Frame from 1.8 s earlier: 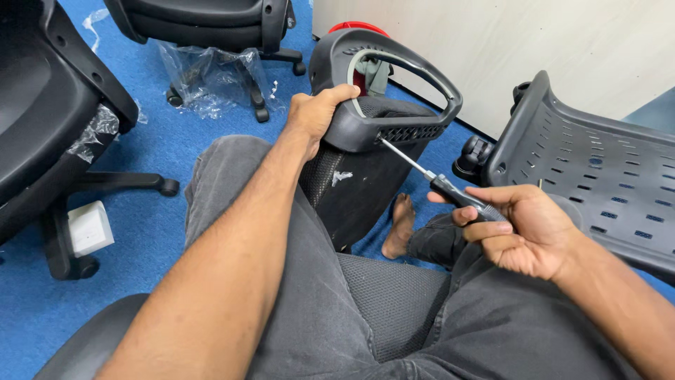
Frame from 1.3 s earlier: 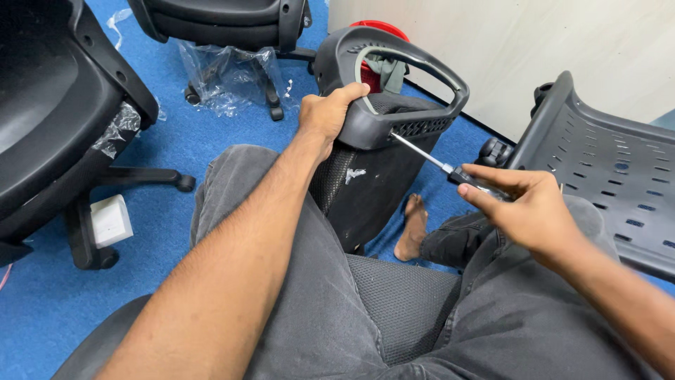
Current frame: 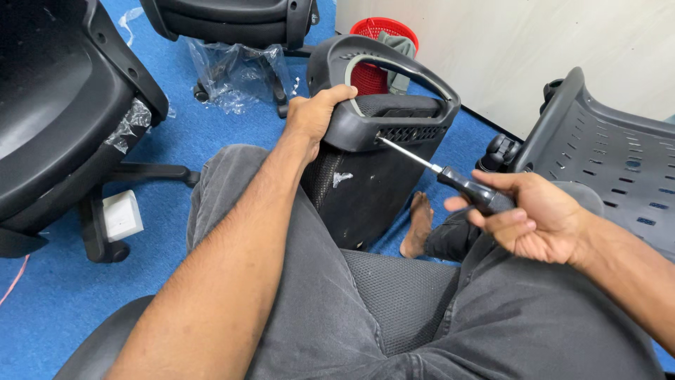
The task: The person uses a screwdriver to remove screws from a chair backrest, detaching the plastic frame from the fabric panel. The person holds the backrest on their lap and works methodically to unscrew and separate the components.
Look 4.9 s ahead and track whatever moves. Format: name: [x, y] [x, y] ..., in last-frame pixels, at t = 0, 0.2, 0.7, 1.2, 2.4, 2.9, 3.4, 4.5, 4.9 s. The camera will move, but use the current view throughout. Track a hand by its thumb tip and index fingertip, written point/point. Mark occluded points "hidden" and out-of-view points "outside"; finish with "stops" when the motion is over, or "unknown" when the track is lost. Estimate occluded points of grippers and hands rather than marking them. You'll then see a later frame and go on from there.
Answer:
black-handled screwdriver: [447, 175] [444, 172] [444, 173] [429, 168] [420, 186] [421, 180] [423, 190] [434, 182] [448, 173]
black plastic loop frame: [382, 93] [384, 89] [383, 97] [373, 89] [362, 99] [371, 100] [368, 95] [375, 92] [381, 93]
left hand: [350, 89]/[346, 102] [350, 92]/[344, 106] [347, 95]/[342, 108] [335, 93]/[333, 110] [324, 96]/[323, 111] [332, 97]/[328, 112] [338, 89]/[334, 101] [351, 90]/[347, 100] [351, 91]/[345, 101]
right hand: [480, 171]/[454, 203] [473, 172]/[461, 202] [467, 168]/[461, 187] [452, 177]/[453, 188] [447, 180]/[429, 192] [438, 192]/[439, 186] [480, 184]/[432, 211] [456, 185]/[443, 206] [463, 185]/[464, 172]

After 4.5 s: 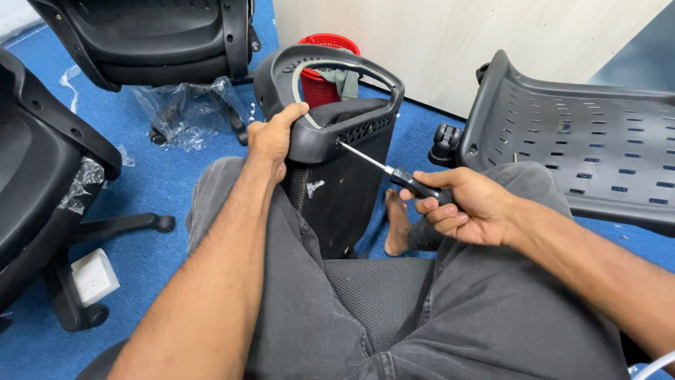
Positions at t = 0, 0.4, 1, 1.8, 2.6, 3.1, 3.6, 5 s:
black-handled screwdriver: [397, 175] [407, 165] [395, 177] [394, 177] [399, 155] [402, 171] [392, 170] [389, 166]
left hand: [304, 106]/[303, 116] [304, 107]/[301, 117] [303, 105]/[303, 116] [297, 105]/[298, 114] [293, 106]/[291, 116] [298, 109]/[299, 120] [292, 107]/[292, 119] [288, 106]/[287, 116]
right hand: [416, 174]/[409, 196] [422, 173]/[421, 161] [417, 178]/[410, 203] [427, 167]/[395, 200] [418, 170]/[412, 152] [432, 161]/[421, 190] [408, 182]/[408, 176] [405, 174]/[405, 182]

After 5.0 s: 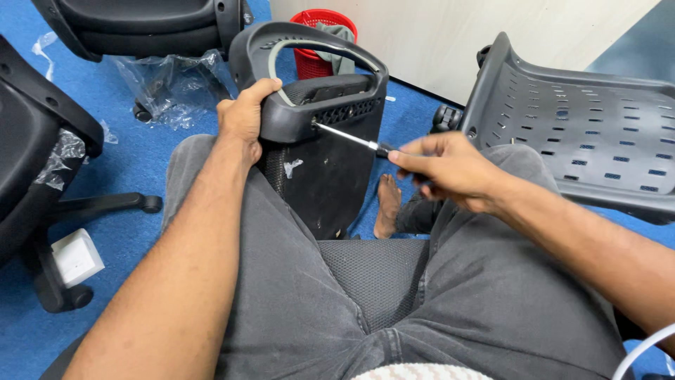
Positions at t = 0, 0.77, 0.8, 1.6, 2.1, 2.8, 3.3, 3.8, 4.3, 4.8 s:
black-handled screwdriver: [380, 149] [380, 149] [379, 149] [378, 167] [381, 166] [401, 168] [393, 160] [393, 166] [393, 159] [389, 169]
black plastic loop frame: [306, 82] [307, 80] [306, 80] [325, 106] [322, 109] [311, 84] [302, 78] stops
black fabric chair panel: [321, 163] [324, 162] [324, 163] [327, 165] [322, 167] [336, 164] [331, 163] stops
left hand: [274, 82]/[274, 93] [275, 81]/[276, 93] [275, 82]/[277, 93] [288, 98]/[272, 108] [288, 96]/[286, 107] [280, 98]/[279, 100] [274, 95]/[272, 97] stops
right hand: [396, 157]/[396, 166] [393, 166]/[399, 150] [394, 166]/[400, 149] [394, 167]/[386, 189] [396, 168]/[389, 190] [425, 158]/[414, 187] [401, 183]/[403, 167] [424, 159]/[396, 183] [419, 147]/[412, 155] [402, 182]/[394, 182]

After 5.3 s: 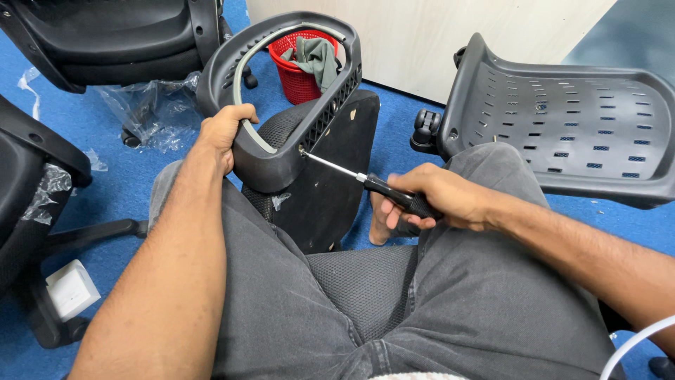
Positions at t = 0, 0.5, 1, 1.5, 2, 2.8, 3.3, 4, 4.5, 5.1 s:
black-handled screwdriver: [369, 182] [368, 188] [373, 176] [366, 185] [368, 186] [367, 186] [387, 209] [378, 211] stops
black plastic loop frame: [281, 98] [282, 98] [281, 98] [279, 98] [281, 99] [280, 98] [285, 110] [305, 125] [302, 123] [299, 124]
left hand: [253, 116]/[252, 119] [254, 117]/[252, 120] [253, 116]/[251, 119] [253, 116]/[251, 119] [253, 115]/[252, 118] [253, 115]/[253, 118] [258, 117]/[257, 118] [271, 117]/[274, 124] [268, 115]/[271, 120] [266, 116]/[266, 119]
right hand: [390, 176]/[388, 211] [374, 207]/[391, 209] [385, 195]/[384, 190] [373, 184]/[368, 206] [370, 194]/[371, 195] [368, 203]/[379, 188] [392, 211]/[394, 217] [378, 211]/[385, 206] [377, 212]/[375, 206] [382, 212]/[374, 206]

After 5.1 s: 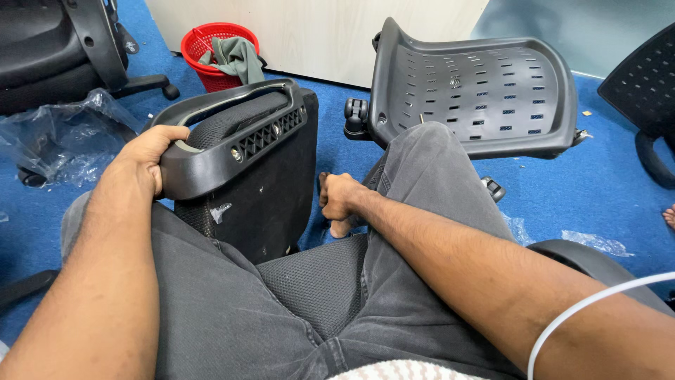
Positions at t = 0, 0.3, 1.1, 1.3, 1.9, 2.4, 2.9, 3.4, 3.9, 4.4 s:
black-handled screwdriver: [328, 216] [329, 217] [330, 215] [333, 222] [294, 182] [275, 191] [259, 200] [287, 185] stops
black plastic loop frame: [228, 136] [228, 136] [229, 136] [231, 134] [232, 134] [224, 131] [220, 128] [219, 125] [224, 124] [225, 120]
right hand: [330, 212]/[322, 207] [329, 209]/[326, 208] [332, 207]/[333, 197] [345, 234]/[344, 211] [298, 159]/[305, 161] [242, 168]/[246, 193] [220, 193]/[234, 196] [251, 164]/[252, 178] [252, 166]/[256, 180] [251, 167]/[250, 173]

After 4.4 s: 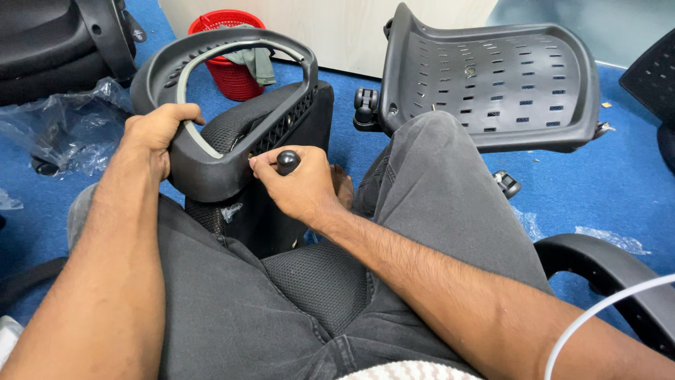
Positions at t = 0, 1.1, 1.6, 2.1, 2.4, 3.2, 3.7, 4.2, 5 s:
black-handled screwdriver: [288, 175] [292, 189] [303, 202] [294, 207] [303, 197] [282, 199] [282, 198] [270, 170] [282, 172]
black plastic loop frame: [226, 111] [231, 128] [239, 134] [222, 114] [209, 109] [216, 115] [222, 124] [226, 126] [229, 127]
black fabric chair panel: [264, 169] [255, 177] [256, 187] [253, 187] [246, 183] [247, 189] stops
left hand: [199, 117]/[193, 122] [194, 122]/[199, 128] [205, 127]/[215, 148] [192, 124]/[186, 133] [178, 119]/[177, 130] [185, 118]/[180, 128] [188, 122]/[184, 134] [191, 122]/[189, 136] [191, 124]/[190, 136]
right hand: [252, 160]/[251, 166] [249, 162]/[254, 170] [268, 140]/[275, 166] [260, 150]/[263, 177] [259, 159]/[264, 168] [241, 161]/[244, 172] [240, 159]/[244, 174] [237, 154]/[243, 152] [243, 156]/[245, 156]

